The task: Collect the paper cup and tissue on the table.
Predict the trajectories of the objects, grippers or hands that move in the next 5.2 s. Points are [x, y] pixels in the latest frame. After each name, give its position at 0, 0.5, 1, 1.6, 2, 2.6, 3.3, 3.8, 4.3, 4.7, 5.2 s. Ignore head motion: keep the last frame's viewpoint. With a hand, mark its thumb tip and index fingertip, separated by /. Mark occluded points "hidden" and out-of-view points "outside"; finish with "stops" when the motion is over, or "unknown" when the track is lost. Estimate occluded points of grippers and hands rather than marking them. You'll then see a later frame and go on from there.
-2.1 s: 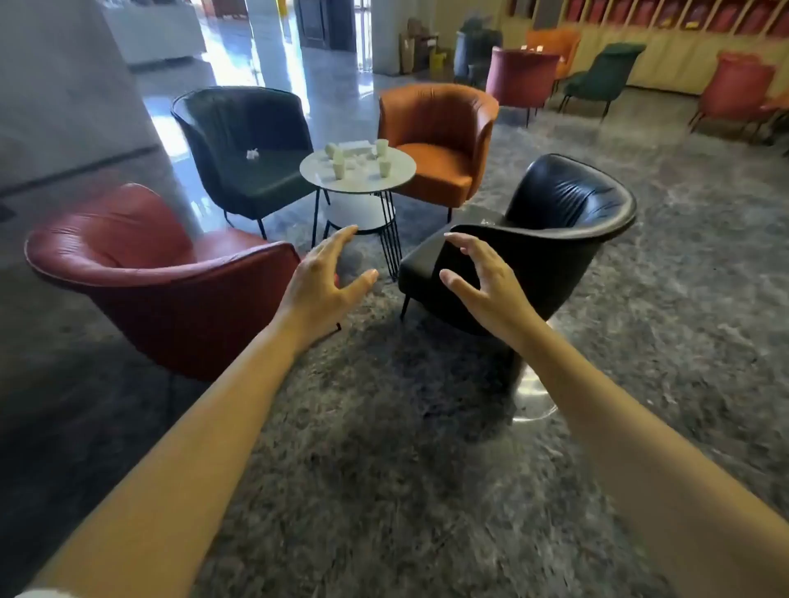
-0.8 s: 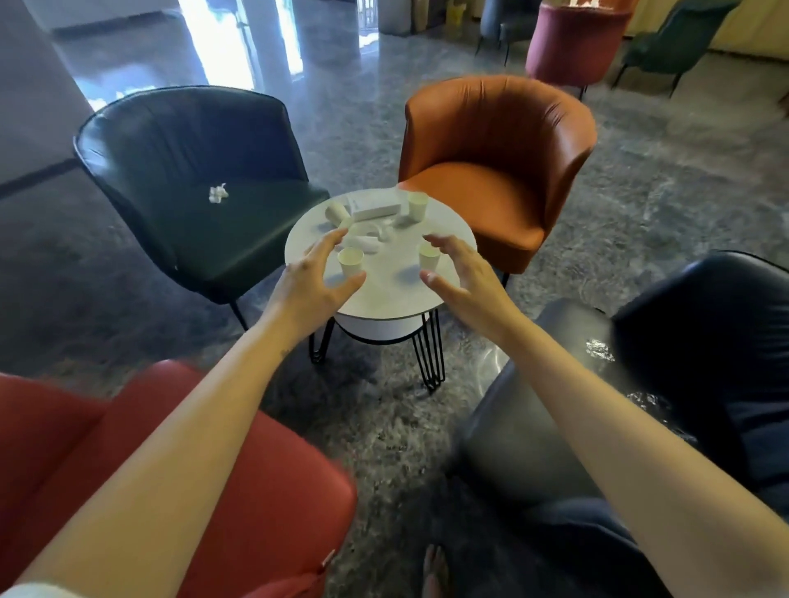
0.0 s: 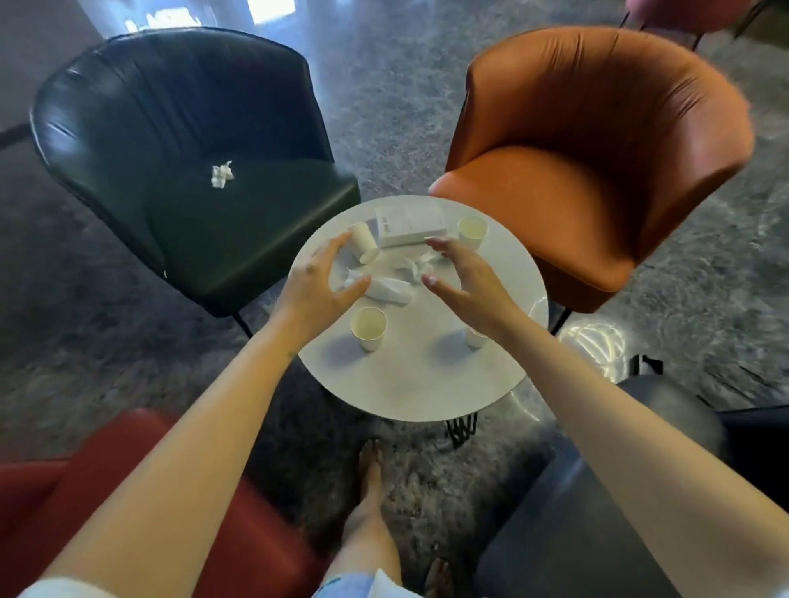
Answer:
white paper cup: [362, 242] [362, 242] [362, 242] [362, 242] [362, 242] [356, 242] [364, 257] [371, 270] [374, 270] stops
crumpled white tissue: [422, 263] [422, 263] [422, 263] [409, 282] [380, 256] [402, 260] [362, 256] [368, 269] [368, 264] [376, 278] [375, 274]
left hand: [368, 273]/[347, 229] [347, 240]/[337, 214] [368, 288]/[371, 264] [366, 280]/[369, 273] [378, 249]/[391, 245] [372, 239]/[336, 235] [373, 263]/[368, 246] [379, 288]/[378, 258] [376, 285]/[376, 256] [384, 293]/[374, 258] [402, 240]/[403, 216]
right hand: [420, 270]/[426, 235] [370, 244]/[377, 227] [396, 269]/[403, 257] [406, 278]/[407, 267] [372, 259]/[377, 250] [393, 258]/[394, 255] [365, 247]/[360, 247] [374, 260]/[369, 259] [358, 272]/[364, 274] [387, 267]/[390, 267] [415, 245]/[419, 245]

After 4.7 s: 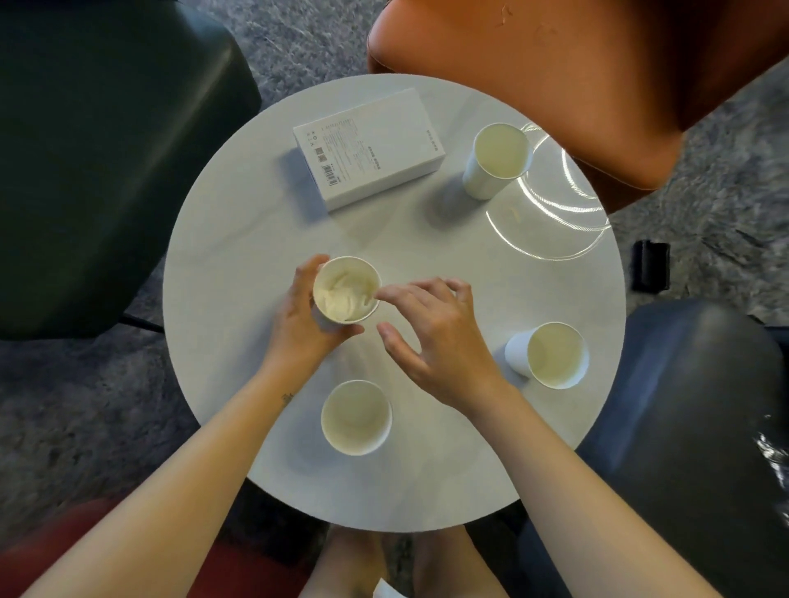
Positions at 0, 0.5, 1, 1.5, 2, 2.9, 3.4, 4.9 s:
white paper cup: [356, 417] [356, 417] [356, 417] [370, 413] [479, 405] [479, 370] [485, 366] [436, 252]
white paper cup: [550, 354] [550, 354] [542, 358] [485, 392] [492, 395] [506, 353] hidden hidden
white paper cup: [497, 158] [497, 158] [497, 158] [497, 158] [497, 158] [497, 158] [497, 158] [470, 232]
left hand: [367, 324]/[331, 259] [408, 268]/[391, 195] [447, 381]/[416, 324] [396, 425]/[357, 367] [505, 422]/[469, 346] [505, 384]/[460, 309] [494, 388]/[481, 324] [397, 318]/[345, 230]
right hand: [377, 318]/[376, 297] [438, 271]/[436, 250] [517, 374]/[534, 324] [475, 419]/[471, 351] [461, 422]/[481, 339] [476, 385]/[513, 302] [460, 385]/[496, 318] [442, 259]/[485, 188]

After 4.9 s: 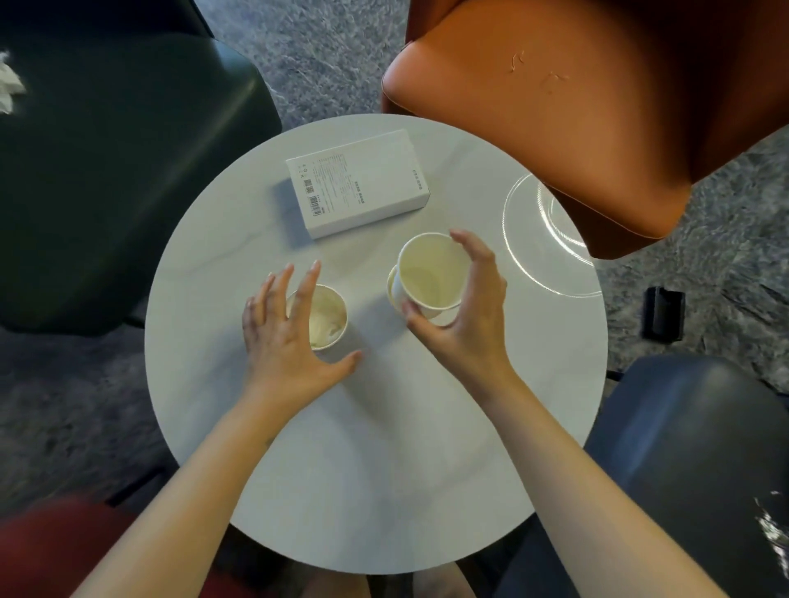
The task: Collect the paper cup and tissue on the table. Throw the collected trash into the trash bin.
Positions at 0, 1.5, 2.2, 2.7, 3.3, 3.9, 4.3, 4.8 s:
white paper cup: [322, 317] [368, 324] [372, 320] [363, 324] stops
crumpled white tissue: [322, 327] [362, 333] [366, 327] hidden hidden hidden hidden hidden
clear plastic wrapper: [774, 536] [774, 536] [774, 536] [774, 536] [774, 536] [774, 536] [774, 536] [784, 561]
left hand: [362, 350]/[316, 261] [384, 364]/[370, 284] [388, 361]/[360, 257] [478, 255]/[479, 155] outside outside outside outside
right hand: [401, 298]/[450, 232] [349, 353]/[400, 303] [356, 349]/[399, 295] [539, 278]/[568, 229] outside outside [774, 597]/outside outside

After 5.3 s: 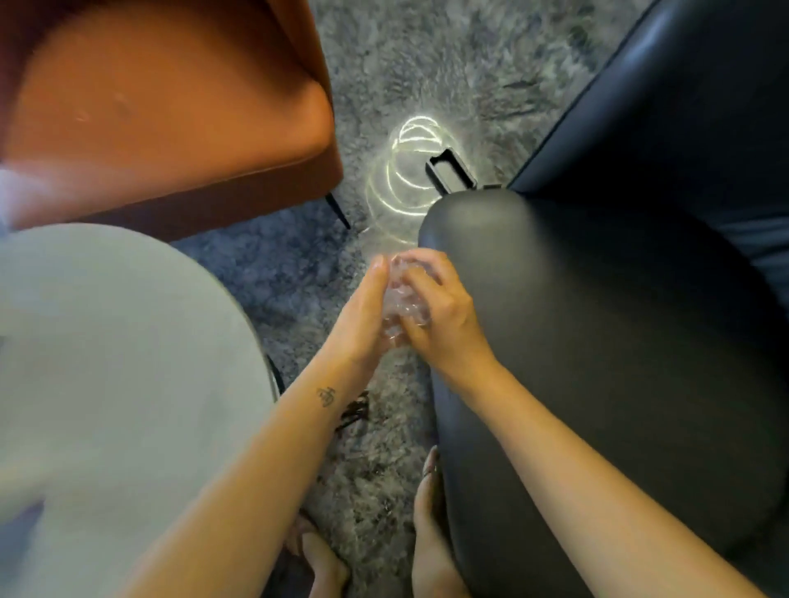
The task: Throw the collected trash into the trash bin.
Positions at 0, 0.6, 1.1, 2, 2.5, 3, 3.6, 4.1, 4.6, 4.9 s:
clear plastic wrapper: [402, 300] outside outside outside [11, 466] [6, 478] outside outside outside outside
left hand: [383, 257]/[423, 262] outside outside outside outside outside outside outside outside outside
right hand: [401, 296]/[395, 273] outside outside outside outside outside outside outside outside outside

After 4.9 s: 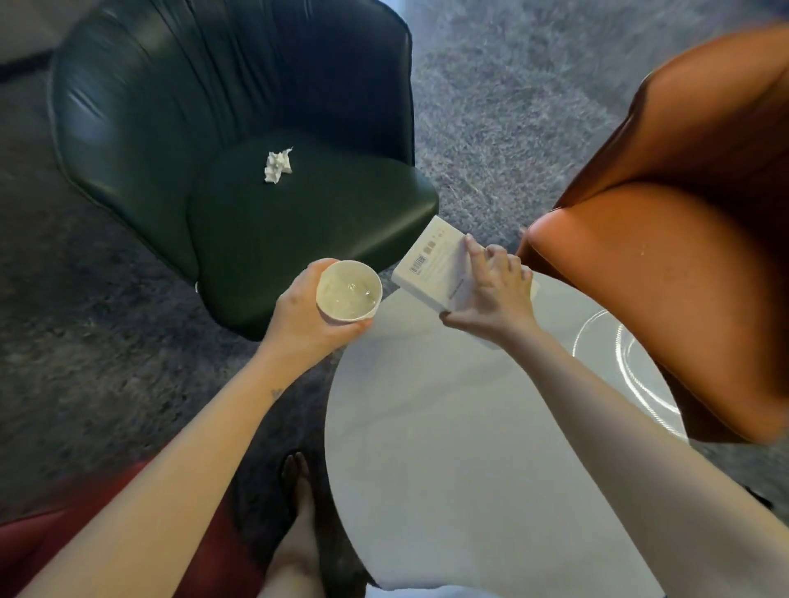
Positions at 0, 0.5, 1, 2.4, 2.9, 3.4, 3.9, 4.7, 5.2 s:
white paper cup: [349, 291] [131, 148] [80, 90] [218, 167] [216, 165] [212, 150] [214, 154] [216, 149] [211, 83]
crumpled white tissue: [277, 165] [277, 165] [277, 165] [276, 163] [249, 160] [212, 153] [213, 154] [219, 160] [227, 102]
clear plastic wrapper: [350, 292] [147, 157] [93, 101] [220, 170] [219, 169] hidden hidden hidden hidden
white cardboard box: [452, 276] [290, 172] [230, 137] [253, 175] [253, 175] [253, 175] [253, 175] [272, 188] [280, 151]
left hand: [374, 323]/[347, 265] [168, 186]/[137, 129] [116, 120]/[82, 79] [231, 176]/[209, 165] [231, 174]/[209, 162] [216, 163]/[203, 147] [228, 163]/[210, 150] [229, 160]/[212, 139] [228, 111]/[223, 80]
right hand: [439, 311]/[469, 235] [285, 207]/[306, 132] [232, 170]/[240, 107] [262, 169]/[267, 148] [238, 157]/[242, 148] [197, 146]/[208, 163] [206, 139]/[210, 158] [269, 209]/[276, 169] [268, 174]/[297, 131]

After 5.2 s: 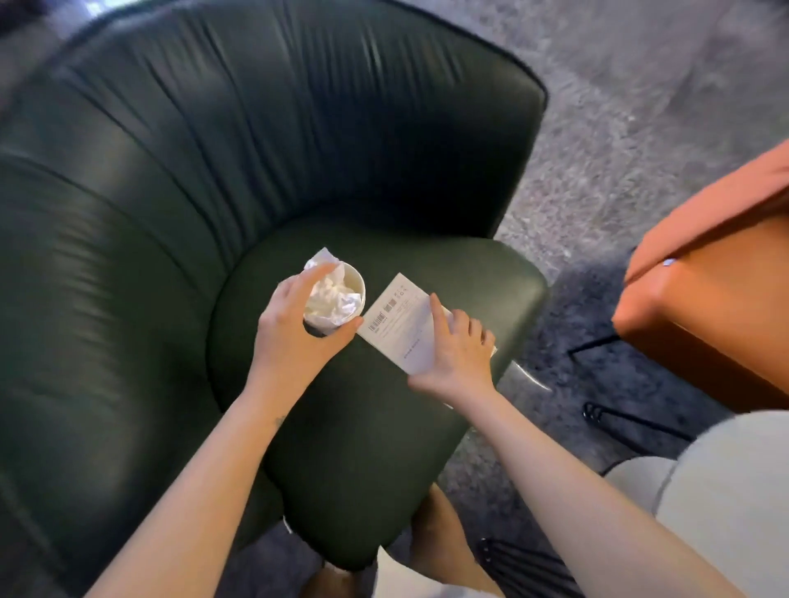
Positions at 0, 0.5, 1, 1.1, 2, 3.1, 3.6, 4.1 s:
white paper cup: [334, 296] outside hidden hidden hidden hidden hidden hidden
crumpled white tissue: [330, 292] outside hidden hidden hidden hidden hidden hidden
white cardboard box: [417, 333] outside outside outside hidden hidden hidden hidden
left hand: [358, 324]/[334, 268] outside unknown
right hand: [406, 375]/[434, 293] outside unknown

